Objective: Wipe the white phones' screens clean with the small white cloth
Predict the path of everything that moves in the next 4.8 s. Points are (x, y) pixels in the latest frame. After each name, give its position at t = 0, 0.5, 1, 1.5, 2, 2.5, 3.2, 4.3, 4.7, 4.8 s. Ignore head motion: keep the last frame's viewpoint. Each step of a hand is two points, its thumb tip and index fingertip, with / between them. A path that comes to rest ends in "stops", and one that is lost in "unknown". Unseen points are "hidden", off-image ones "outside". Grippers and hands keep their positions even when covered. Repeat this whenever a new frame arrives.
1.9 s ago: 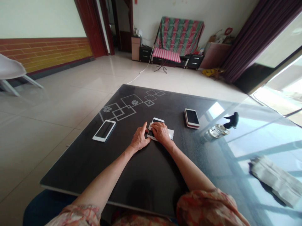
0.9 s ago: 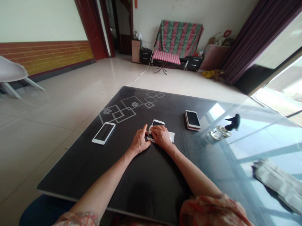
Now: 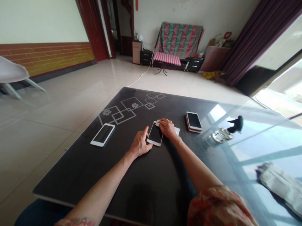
small white cloth: (158, 123) (157, 123) (147, 120) (149, 117) (149, 117) (148, 118) (147, 118) (146, 127) (146, 116) (146, 115)
white smartphone: (156, 134) (157, 134) (150, 130) (151, 127) (152, 126) stops
left hand: (151, 143)/(150, 126) (161, 146)/(151, 127) (155, 140)/(143, 124) (152, 136)/(145, 120) (150, 134)/(146, 119) (149, 134)/(145, 119) (149, 133)/(145, 118) stops
right hand: (160, 124)/(157, 124) (160, 124)/(156, 123) (150, 121)/(147, 120) (151, 118)/(148, 117) (152, 118)/(148, 116) (151, 119)/(148, 119) (150, 119)/(147, 118) (149, 125)/(144, 125) (149, 117)/(145, 117) (149, 116)/(145, 116)

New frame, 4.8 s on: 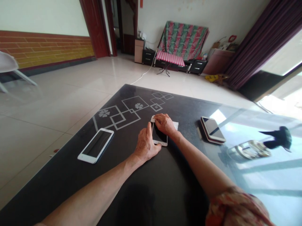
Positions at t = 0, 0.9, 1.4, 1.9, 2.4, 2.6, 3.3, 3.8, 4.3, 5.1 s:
small white cloth: (153, 119) (154, 132) (155, 135) (154, 139) (151, 144) (152, 140) (155, 136) (153, 140) (154, 139) (156, 143)
left hand: (158, 143)/(152, 122) (152, 143)/(152, 122) (150, 142)/(153, 122) (144, 138)/(154, 122) (143, 136)/(154, 121) stops
right hand: (157, 120)/(152, 120) (159, 133)/(153, 133) (159, 136)/(154, 136) (159, 138)/(154, 139) (156, 144)/(152, 146) (158, 140)/(153, 141) (160, 136)/(155, 137) (158, 140)/(154, 141) (160, 141)/(155, 141) (161, 144)/(156, 144)

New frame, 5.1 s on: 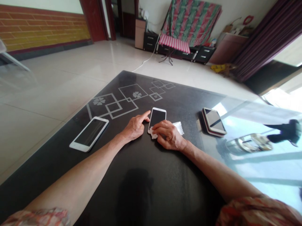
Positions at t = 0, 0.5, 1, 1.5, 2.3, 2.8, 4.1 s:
small white cloth: (153, 133) (158, 130) (161, 128) (163, 126) (164, 125) (164, 124) (166, 114)
left hand: (140, 125)/(151, 112) (140, 125)/(151, 112) (140, 125)/(151, 112) (140, 125)/(151, 112) (140, 124)/(151, 111) (140, 125)/(152, 112) (140, 125)/(152, 119)
right hand: (158, 135)/(153, 135) (162, 132)/(158, 132) (165, 129)/(161, 130) (167, 127)/(164, 129) (168, 127)/(165, 128) (167, 126)/(164, 127) (169, 114)/(165, 115)

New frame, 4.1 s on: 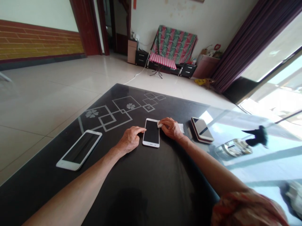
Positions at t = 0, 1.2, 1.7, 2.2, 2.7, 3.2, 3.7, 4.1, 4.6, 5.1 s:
small white cloth: (159, 124) (152, 121) (152, 124) (147, 119) (155, 120) (157, 135) (158, 128) (157, 121) (158, 137) (158, 134)
left hand: (135, 137)/(146, 130) (136, 136)/(146, 136) stops
right hand: (162, 124)/(158, 125) (155, 122)/(151, 122) (156, 126)/(151, 126) (151, 120)/(146, 121) (159, 120)/(155, 121) (162, 138)/(156, 136) (161, 130)/(156, 129) (161, 123)/(157, 122) (162, 139)/(157, 138) (163, 137)/(157, 135)

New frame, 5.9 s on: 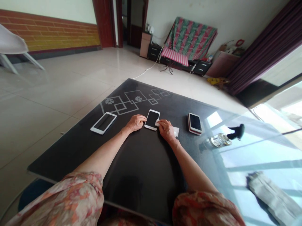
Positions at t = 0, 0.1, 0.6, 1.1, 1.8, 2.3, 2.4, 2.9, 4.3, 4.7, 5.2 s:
small white cloth: (157, 122) (157, 126) (155, 128) (147, 126) (147, 125) (156, 126) (155, 126) (145, 126) (153, 121) (156, 113) (156, 112)
right hand: (160, 125)/(156, 123) (160, 128)/(155, 126) (158, 130)/(153, 128) (151, 128)/(146, 127) (149, 127)/(145, 126) (158, 128)/(153, 126) (158, 128)/(153, 126) (148, 127)/(144, 125) (156, 123)/(152, 123) (159, 114)/(155, 114) (159, 112)/(155, 113)

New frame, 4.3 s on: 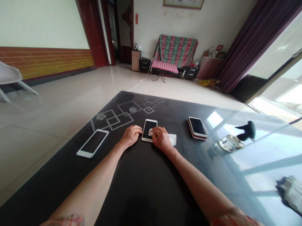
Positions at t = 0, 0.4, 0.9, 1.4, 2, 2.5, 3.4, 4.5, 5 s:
small white cloth: (151, 132) (153, 122) (153, 121) (152, 121) (152, 121) (151, 122) (147, 121) (144, 123) (144, 124)
right hand: (154, 133)/(149, 134) (156, 123)/(152, 123) (156, 121)/(152, 122) (156, 121)/(152, 122) (155, 121)/(152, 122) (154, 122)/(151, 123) (150, 120)/(146, 121) (147, 123)/(143, 124) (147, 124)/(143, 125)

